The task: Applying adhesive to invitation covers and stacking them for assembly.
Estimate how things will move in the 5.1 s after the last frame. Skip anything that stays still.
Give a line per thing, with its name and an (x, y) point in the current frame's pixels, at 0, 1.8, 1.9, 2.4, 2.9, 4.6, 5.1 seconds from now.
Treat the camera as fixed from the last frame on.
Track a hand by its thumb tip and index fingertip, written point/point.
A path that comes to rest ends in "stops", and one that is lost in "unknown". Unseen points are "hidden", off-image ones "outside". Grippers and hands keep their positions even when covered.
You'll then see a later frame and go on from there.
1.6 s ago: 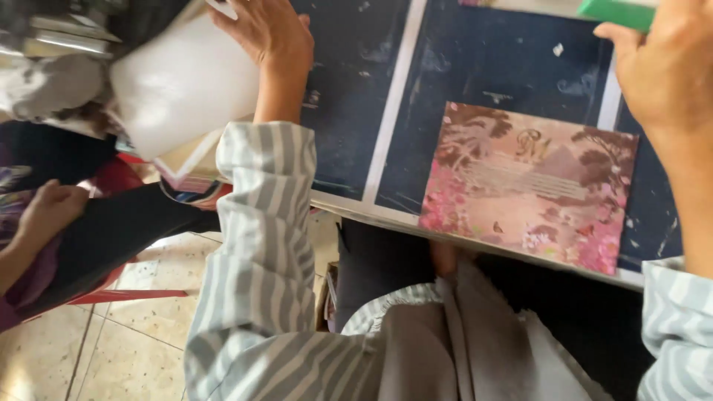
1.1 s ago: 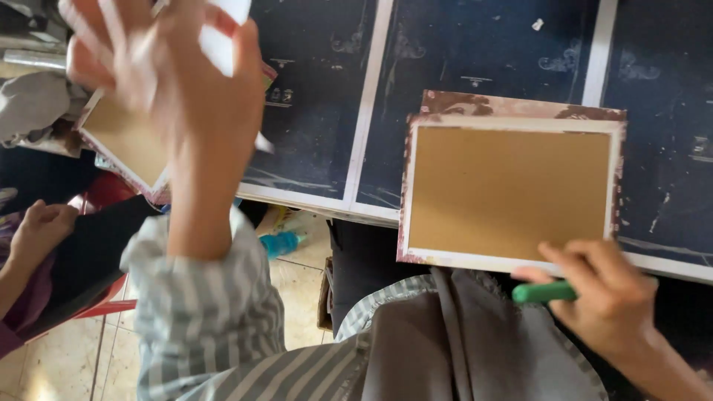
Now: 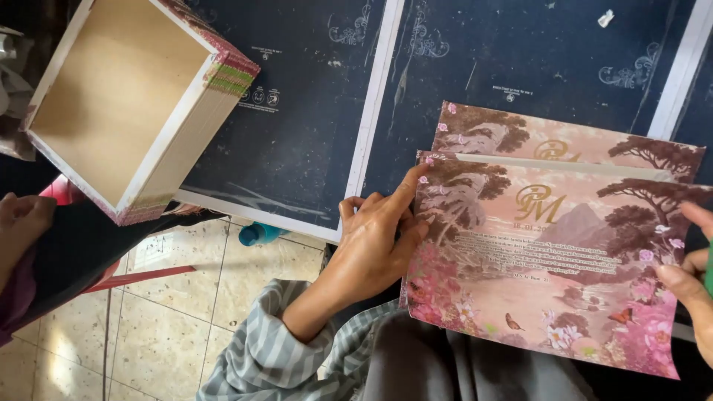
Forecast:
green plastic smoothing tool: (709, 273) (665, 285) (667, 280) (649, 281) (644, 314) (697, 52) (648, 155)
pink invitation sheet with white back: (546, 267) (531, 220) (532, 201) (506, 191) (526, 200) (557, 118) (557, 118)
pink invitation sheet with white back: hidden hidden hidden hidden hidden (74, 109) (106, 93)
left hand: (418, 226)/(423, 164) (407, 266)/(404, 223) (397, 247)/(402, 200) (523, 277)/(544, 212) (529, 293)/(542, 290) (367, 146)/(345, 136) (228, 14)/outside
right hand: (664, 259)/(687, 203) (627, 299)/(637, 240) (614, 283)/(639, 229) (606, 284)/(627, 229) (612, 298)/(599, 285) (638, 63)/(635, 82) unknown

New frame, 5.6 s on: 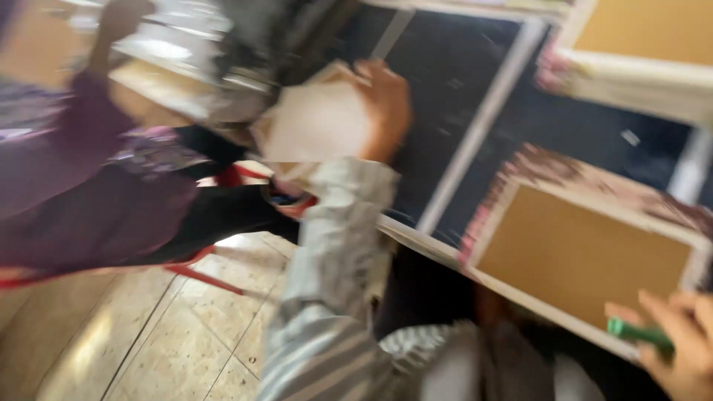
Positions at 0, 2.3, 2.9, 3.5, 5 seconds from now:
green plastic smoothing tool: (644, 335) hidden outside outside outside
pink invitation sheet with white back: (317, 123) (592, 253) (592, 260) (589, 264) (594, 252)
left hand: (390, 94)/(378, 71) (503, 216)/(510, 190) (505, 224)/(507, 186) (505, 260)/(531, 218) (571, 311)/(603, 287)

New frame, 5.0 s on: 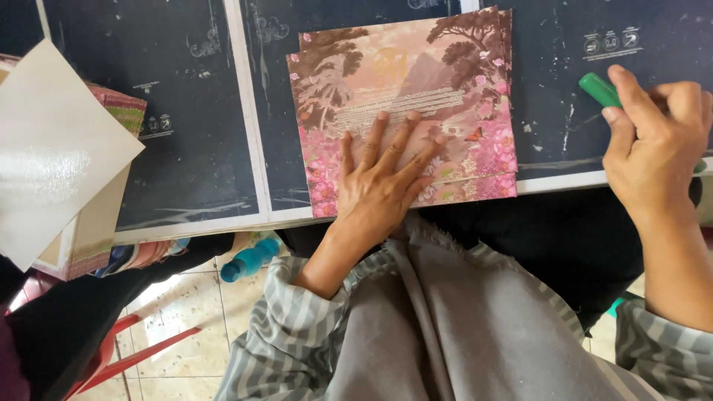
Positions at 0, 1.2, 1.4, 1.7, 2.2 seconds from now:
green plastic smoothing tool: (613, 100) (471, 131) (454, 120) (417, 166) (348, 184)
left hand: (429, 174)/(439, 136) (449, 209)/(448, 180) (438, 199)/(444, 176) (373, 221)/(377, 198) (370, 225)/(369, 206)
right hand: (616, 104)/(613, 74) (458, 127)/(430, 116) (442, 121)/(413, 112) (411, 153)/(382, 145) (349, 172)/(321, 164)

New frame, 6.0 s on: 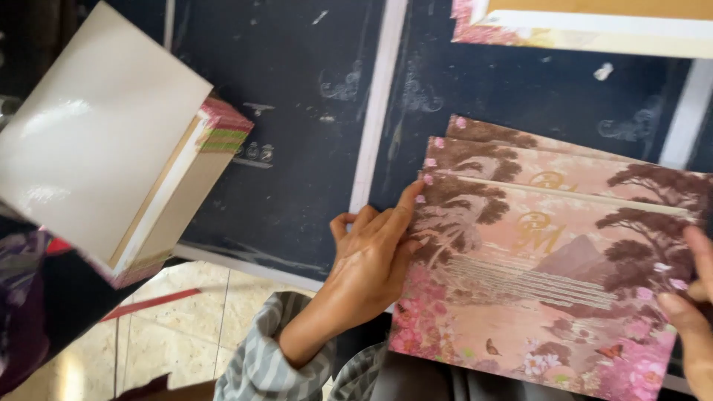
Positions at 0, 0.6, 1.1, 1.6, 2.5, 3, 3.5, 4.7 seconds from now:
green plastic smoothing tool: hidden outside outside outside outside (709, 388) (641, 387) outside
pink invitation sheet with white back: (540, 284) (516, 283) (516, 280) (519, 268) (522, 275) (525, 291) (518, 288) (537, 377)
pink invitation sheet with white back: (95, 131) (95, 131) (95, 131) (95, 131) (95, 131) (95, 131) (95, 131) (76, 148)
brown cover board with white border: (590, 13) (590, 13) (590, 13) (590, 13) (590, 13) hidden hidden (623, 7)
left hand: (407, 239)/(416, 183) (407, 242)/(408, 182) (406, 244)/(420, 194) (454, 291)/(483, 250) (443, 308)/(499, 269) (550, 342)/(581, 330) (557, 381)/(566, 348) outside

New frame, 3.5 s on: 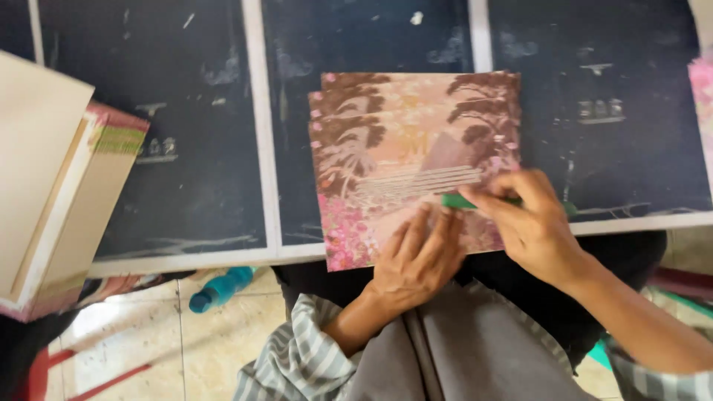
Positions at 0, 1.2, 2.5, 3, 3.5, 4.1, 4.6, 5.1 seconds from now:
green plastic smoothing tool: (501, 204) outside hidden hidden (658, 87) stops
pink invitation sheet with white back: (414, 184) (452, 250) (452, 250) (452, 250) (452, 250) (452, 250) (452, 250) hidden
pink invitation sheet with white back: (33, 167) outside (466, 171) (456, 148) (449, 153) (454, 151) (463, 150) (416, 161)
brown cover board with white border: hidden outside (434, 112) hidden hidden hidden hidden hidden
left hand: (464, 244)/(459, 212) outside (332, 225)/(323, 227) (373, 231)/(352, 211) (366, 230)/(347, 212) (383, 227)/(402, 175) (441, 174)/(380, 100) (464, 215)/(456, 146)
right hand: (490, 192)/(463, 181) outside unknown

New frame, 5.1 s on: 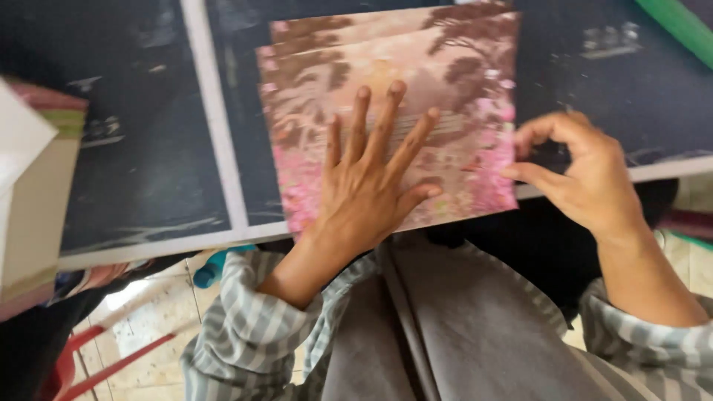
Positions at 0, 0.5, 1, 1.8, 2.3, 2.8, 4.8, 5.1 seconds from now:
green plastic smoothing tool: (680, 28) (680, 28) outside (385, 189) (213, 114) outside (565, 150) (519, 92)
pink invitation sheet with white back: (20, 139) (20, 139) (20, 139) (20, 139) (20, 139) outside (417, 116) (386, 130)
left hand: (441, 188)/(427, 110) (440, 184)/(437, 119) (485, 264)/(475, 222) (455, 248)/(465, 223) (437, 260)/(454, 239) (96, 70)/outside (297, 233)/(288, 235) (301, 231)/(289, 236)
right hand: (505, 175)/(522, 140) (496, 189)/(510, 152) (595, 46)/(627, 5) (455, 184)/(428, 175) (305, 88)/(275, 81) outside (538, 101)/(544, 95) (494, 117)/(511, 108)

